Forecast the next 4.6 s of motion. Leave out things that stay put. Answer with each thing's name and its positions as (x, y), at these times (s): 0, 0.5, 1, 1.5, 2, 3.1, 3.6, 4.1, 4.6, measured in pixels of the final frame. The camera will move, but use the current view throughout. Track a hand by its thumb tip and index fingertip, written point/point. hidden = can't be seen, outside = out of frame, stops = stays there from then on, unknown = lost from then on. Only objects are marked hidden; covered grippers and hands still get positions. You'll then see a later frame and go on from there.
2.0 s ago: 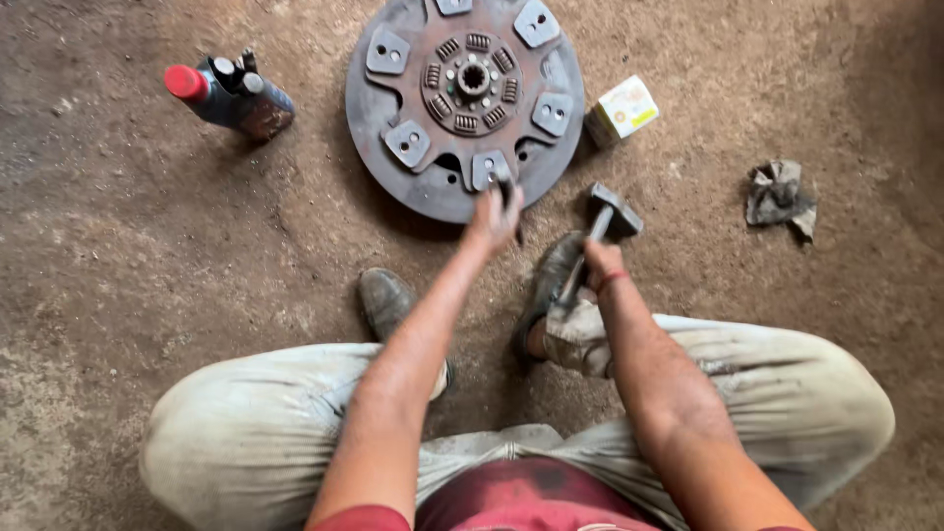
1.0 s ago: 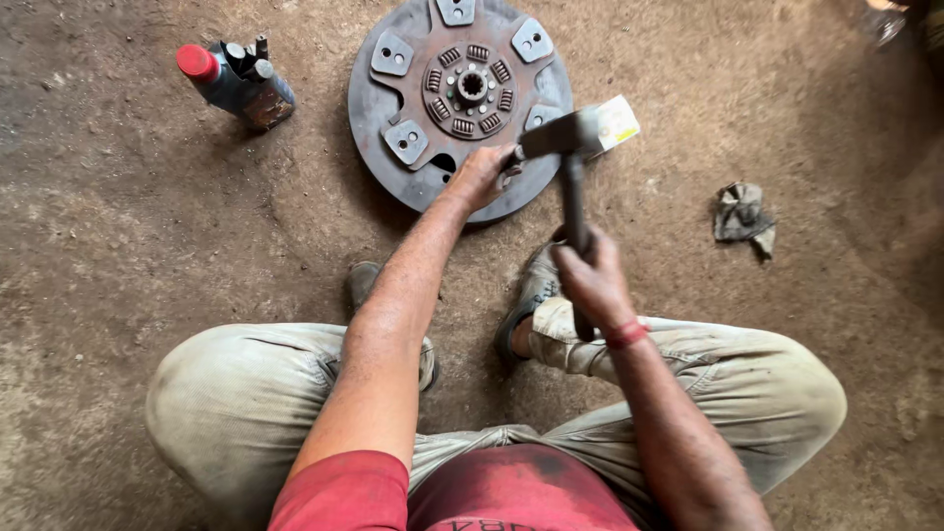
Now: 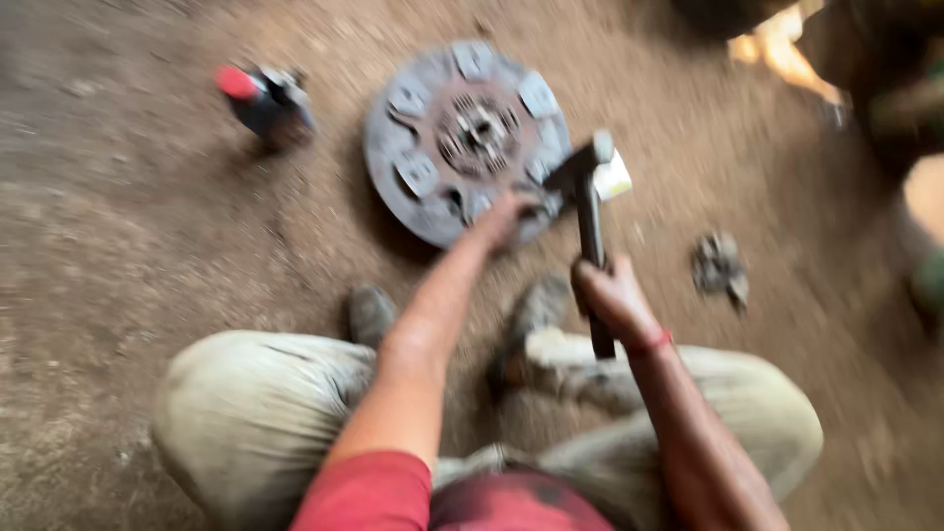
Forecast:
steel hammer: (590, 218) (622, 205) (661, 190) (661, 204) (616, 210) (577, 274) (568, 282) stops
metal punch: (531, 204) (515, 201) (511, 200) (512, 199) (511, 198) (496, 292) (497, 330) stops
left hand: (527, 204)/(542, 195) (512, 213)/(521, 201) (513, 212)/(518, 199) (512, 215)/(522, 197) (511, 211)/(519, 196) (490, 298)/(487, 294) (419, 213)/(392, 179) (437, 178)/(396, 130) (429, 213)/(404, 157)
right hand: (585, 271)/(585, 282) (847, 321)/(835, 311) (644, 263)/(618, 274) (660, 267)/(618, 284) (608, 257)/(589, 284) (558, 287)/(574, 285) (526, 167)/(548, 143) (527, 195)/(536, 145) (525, 188)/(535, 148)

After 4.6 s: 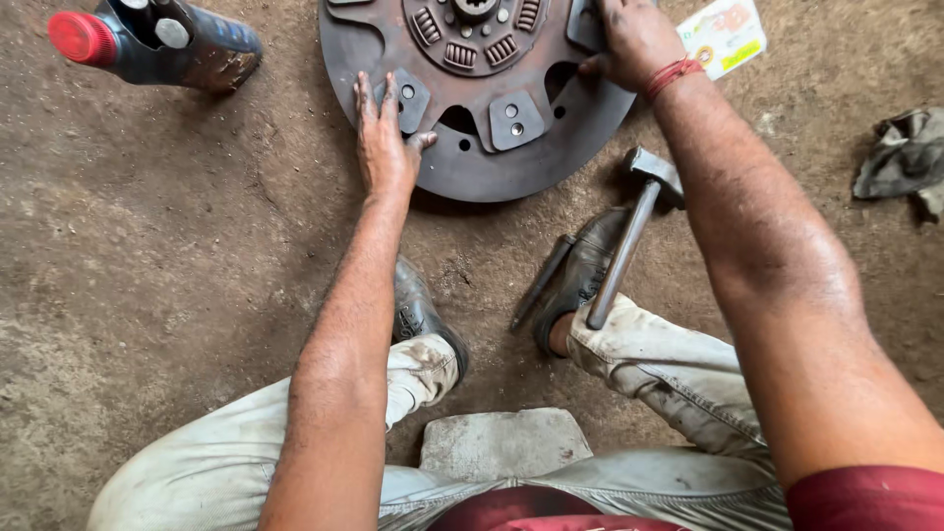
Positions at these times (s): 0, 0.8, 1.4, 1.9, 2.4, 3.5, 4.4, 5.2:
steel hammer: (637, 221) (637, 221) (637, 221) (639, 215) (662, 201) hidden (615, 222) (724, 182)
metal punch: (541, 282) (541, 282) (541, 282) (554, 263) (520, 147) (557, 120) (536, 136) (541, 129)
left hand: (441, 135)/(388, 59) (443, 138)/(387, 65) (439, 139)/(387, 68) (551, 249)/(553, 251) (548, 135)/(541, 124) (557, 125)/(574, 104) (549, 125)/(569, 101) (552, 111)/(559, 90)
right hand: (578, 68)/outside (578, 90)/outside (578, 93)/outside (604, 227)/(651, 206) (627, 194)/(632, 204) outside (629, 277)/(628, 272) (669, 269)/(665, 260)

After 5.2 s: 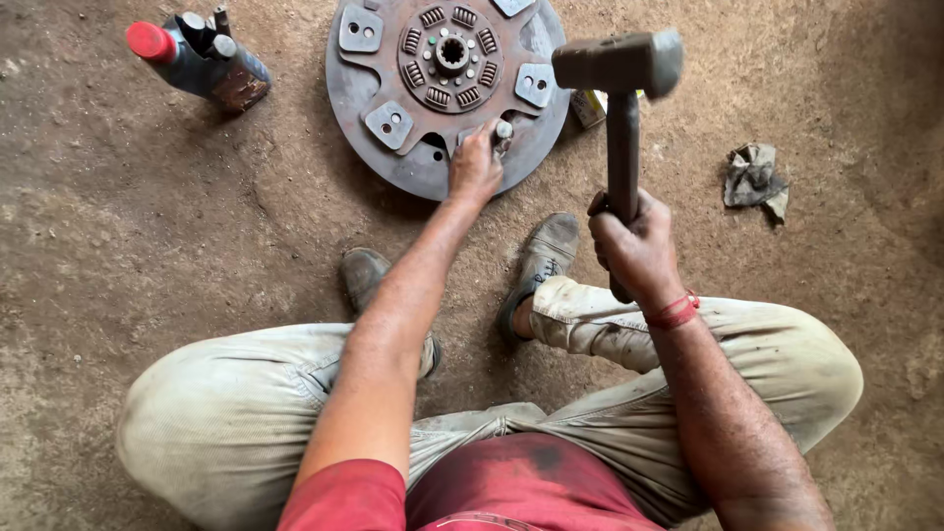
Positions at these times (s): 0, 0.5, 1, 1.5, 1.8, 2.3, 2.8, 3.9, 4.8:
steel hammer: (622, 136) (604, 199) (591, 218) stops
metal punch: (500, 140) (473, 169) (498, 295) stops
six-paddle clutch disc: (451, 55) (451, 55) (451, 55) (452, 63) (477, 95) (479, 68) (430, 0) (439, 57) (439, 57)
left hand: (505, 138)/(509, 123) (476, 128)/(466, 133) (421, 143)/(401, 118) (418, 149)/(375, 117) (454, 191)/(436, 187) (479, 167)/(456, 168) (238, 126)/(280, 123) (452, 92)/(448, 59) (362, 182)/(365, 164)
right hand: (600, 219)/(596, 214) (594, 224)/(602, 225) (534, 158)/(547, 134) (523, 104)/(540, 71) (546, 133)/(568, 148) (553, 105)/(556, 116) (461, 93)/(468, 84) (615, 249)/(598, 228) (572, 227)/(564, 216)

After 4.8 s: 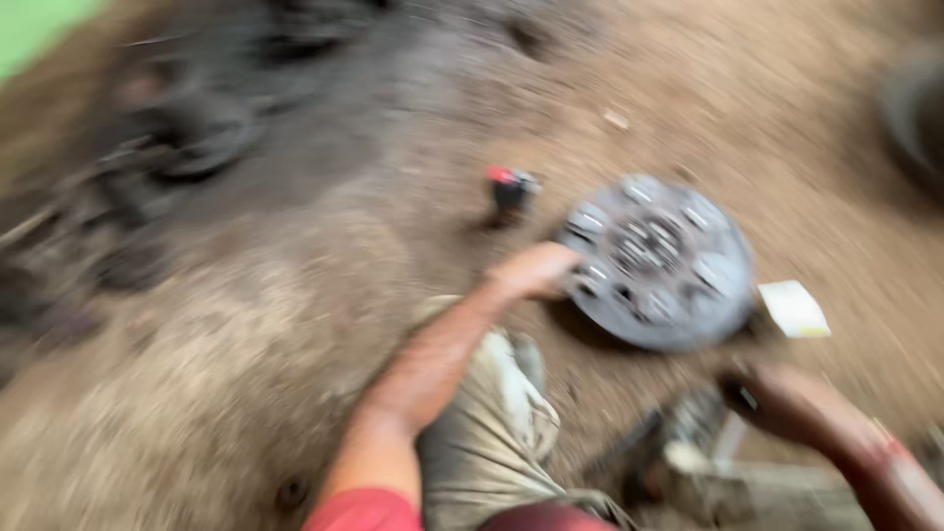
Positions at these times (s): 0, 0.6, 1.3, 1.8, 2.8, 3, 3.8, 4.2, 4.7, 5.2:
left hand: (580, 284)/(585, 276) (567, 297)/(559, 288) (571, 295)/(560, 291) (567, 293)/(558, 287) (568, 290)/(562, 282) (568, 289)/(562, 280) (559, 291)/(550, 284) (554, 291)/(545, 286) (548, 290)/(539, 283) (547, 287)/(537, 282)
right hand: (726, 399)/(721, 388) (718, 429)/(728, 415) (720, 421)/(733, 412) (716, 416)/(726, 410) (719, 414)/(729, 404) (714, 414)/(720, 400) (698, 421)/(713, 413) (698, 417)/(709, 410) (690, 405)/(700, 401) (689, 402)/(700, 399)

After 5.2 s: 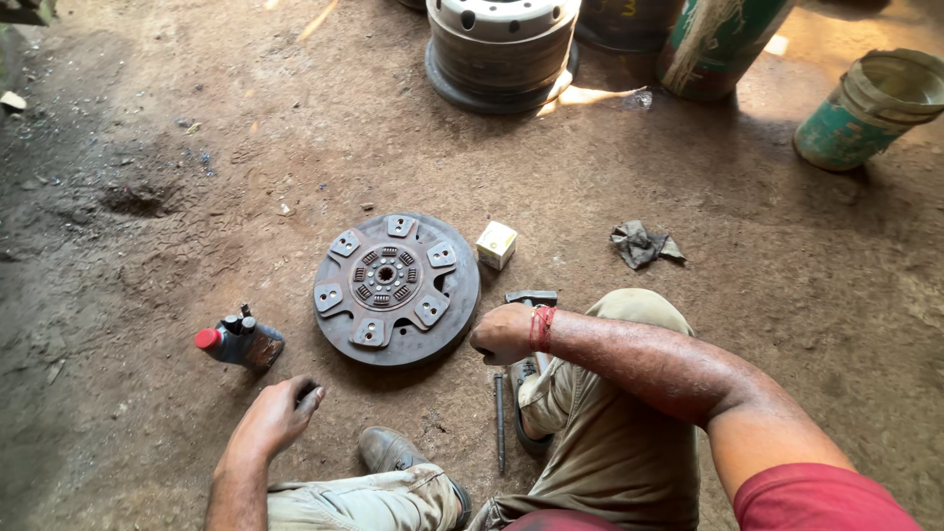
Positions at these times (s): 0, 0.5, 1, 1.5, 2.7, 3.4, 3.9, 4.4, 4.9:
right hand: (489, 360)/(494, 351) (490, 360)/(495, 350) (493, 360)/(497, 349) (500, 353)/(502, 345) (501, 362)/(506, 354) (504, 363)/(507, 351) (495, 401)/(485, 395) outside outside

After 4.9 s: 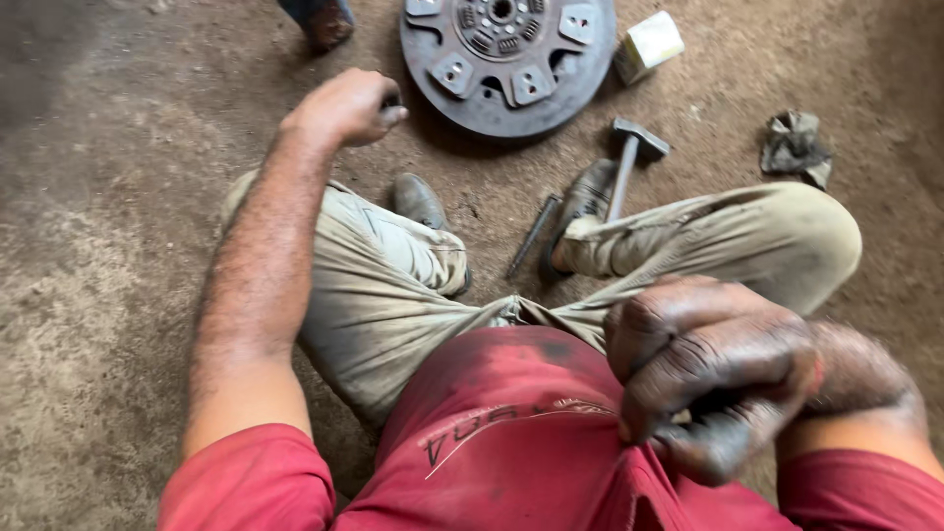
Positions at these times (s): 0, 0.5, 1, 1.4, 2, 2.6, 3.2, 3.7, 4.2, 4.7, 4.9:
six-paddle clutch disc: (501, 12) (501, 12) (501, 12) (505, 13) (504, 13) (510, 28) (509, 11) (512, 18) (513, 28) (512, 27) (513, 19)
left hand: (404, 116)/(394, 117) (408, 123)/(399, 121) (456, 109)/(445, 87) (472, 119)/(430, 70) (477, 115)/(432, 67) (466, 119)/(433, 64) (466, 106)/(436, 41) (470, 117)/(439, 56) (473, 128)/(440, 70) (472, 123)/(442, 63) (470, 116)/(441, 55)
right hand: (652, 424)/(644, 424) (659, 444)/(649, 441) (597, 100)/(597, 90) (563, 74)/(575, 13) (555, 65)/(572, 1) (562, 100)/(578, 36) (566, 91)/(577, 18) (571, 95)/(579, 25) (572, 104)/(580, 36) (573, 105)/(578, 33) (571, 100)/(577, 25)

